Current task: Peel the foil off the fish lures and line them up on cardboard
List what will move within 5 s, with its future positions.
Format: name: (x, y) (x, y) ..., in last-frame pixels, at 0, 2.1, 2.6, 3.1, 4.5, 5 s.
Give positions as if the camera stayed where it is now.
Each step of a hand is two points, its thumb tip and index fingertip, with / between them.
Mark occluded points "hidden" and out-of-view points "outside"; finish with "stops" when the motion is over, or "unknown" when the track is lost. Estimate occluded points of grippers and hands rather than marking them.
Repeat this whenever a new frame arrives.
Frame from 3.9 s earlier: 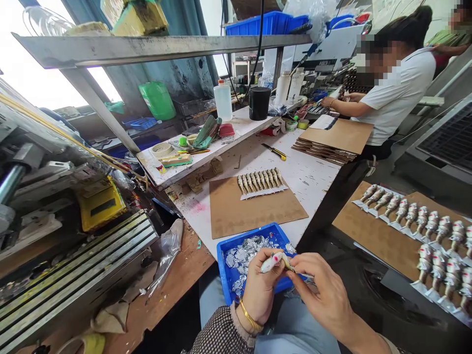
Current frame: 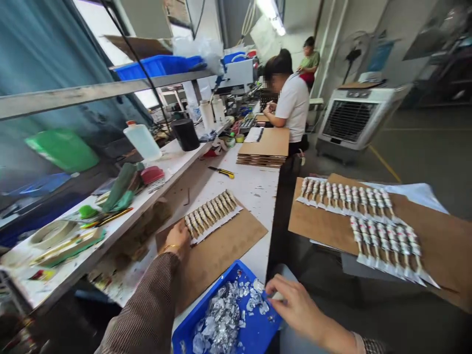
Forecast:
fish lure with white tail: (357, 235) (350, 229) (324, 256) (240, 349) outside outside
small metal peeling tool: hidden hidden (339, 249) (281, 344) hidden hidden
right hand: (275, 297)/(268, 298) (354, 234)/(347, 232) (323, 252)/(322, 246) outside/(269, 346) outside outside

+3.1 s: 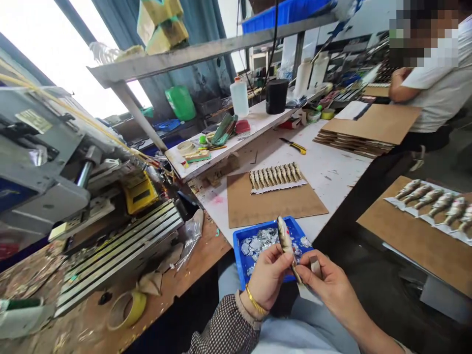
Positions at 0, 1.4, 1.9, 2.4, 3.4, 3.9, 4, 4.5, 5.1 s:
fish lure with white tail: (287, 246) (286, 267) (285, 267) (285, 265) (287, 267) (287, 268) (287, 267) (289, 268) (287, 264)
left hand: (294, 254)/(295, 253) (288, 266)/(295, 272) (287, 266)/(293, 270) (287, 264)/(296, 265) (289, 261)/(291, 260) (291, 268)/(288, 263) stops
right hand: (297, 266)/(301, 266) (297, 274)/(295, 285) (295, 277)/(297, 289) (295, 278)/(302, 293) (292, 282)/(307, 298) (287, 281)/(305, 291) (286, 281)/(306, 292) (290, 284)/(310, 292) (290, 282)/(309, 287)

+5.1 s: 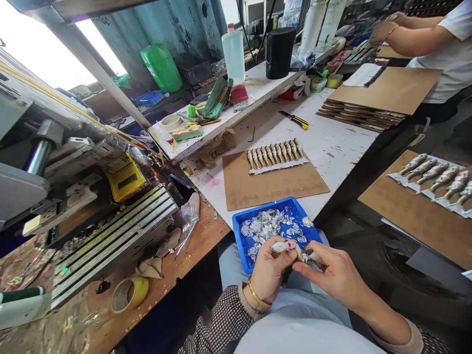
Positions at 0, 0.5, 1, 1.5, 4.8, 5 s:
fish lure with white tail: (293, 249) (295, 251) (294, 247) (288, 240) (244, 159) (244, 159)
left hand: (298, 251)/(292, 248) (301, 254)/(295, 250) (299, 250)/(294, 248) (292, 243)/(288, 239) (280, 174)/(274, 173) (315, 199)/(309, 199)
right hand: (294, 263)/(312, 267) (293, 270)/(314, 271) (293, 268)/(315, 270) (299, 256)/(308, 253) unknown

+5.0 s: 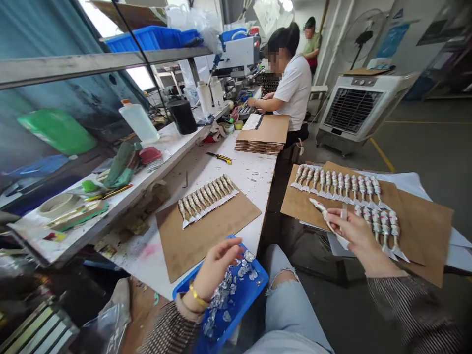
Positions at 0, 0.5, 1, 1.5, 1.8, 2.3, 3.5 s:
fish lure with white tail: (327, 216) (236, 278) (232, 298) (237, 298) (239, 299) (242, 297) (247, 276)
small metal peeling tool: (344, 212) (263, 276) hidden hidden hidden hidden hidden
left hand: (241, 245)/(243, 241) (236, 284)/(242, 284) (228, 297)/(238, 296) (234, 300)/(243, 298) (236, 300)/(244, 295) (237, 297)/(242, 290) (248, 279)/(246, 280)
right hand: (322, 216)/(325, 214) (251, 285)/(251, 271) (242, 292)/(249, 301) (246, 303)/(261, 315) (244, 318)/(256, 313) (248, 313)/(263, 314) (247, 295)/(267, 293)

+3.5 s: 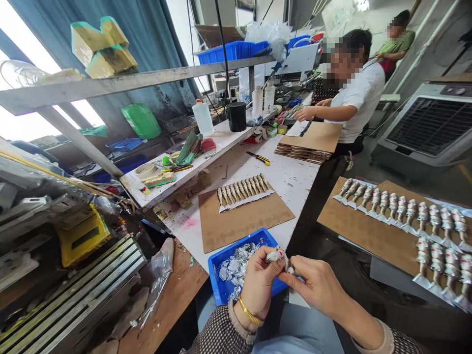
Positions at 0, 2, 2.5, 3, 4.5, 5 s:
fish lure with white tail: (282, 259) hidden hidden (250, 242) hidden hidden
fish lure with white tail: (423, 256) (423, 256) (423, 256) (423, 256) hidden (419, 235)

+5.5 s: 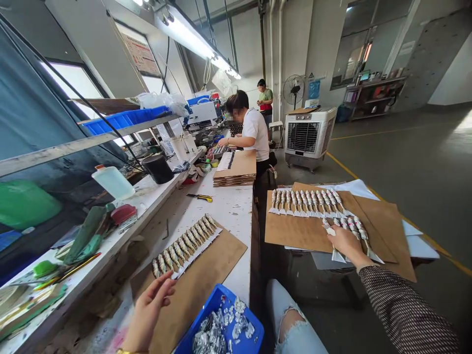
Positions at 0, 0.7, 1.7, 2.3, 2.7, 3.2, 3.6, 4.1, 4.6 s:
fish lure with white tail: (330, 234) (231, 351) outside outside outside outside outside outside outside
left hand: (173, 279)/(173, 274) (240, 317)/(249, 316) outside outside outside outside outside outside outside

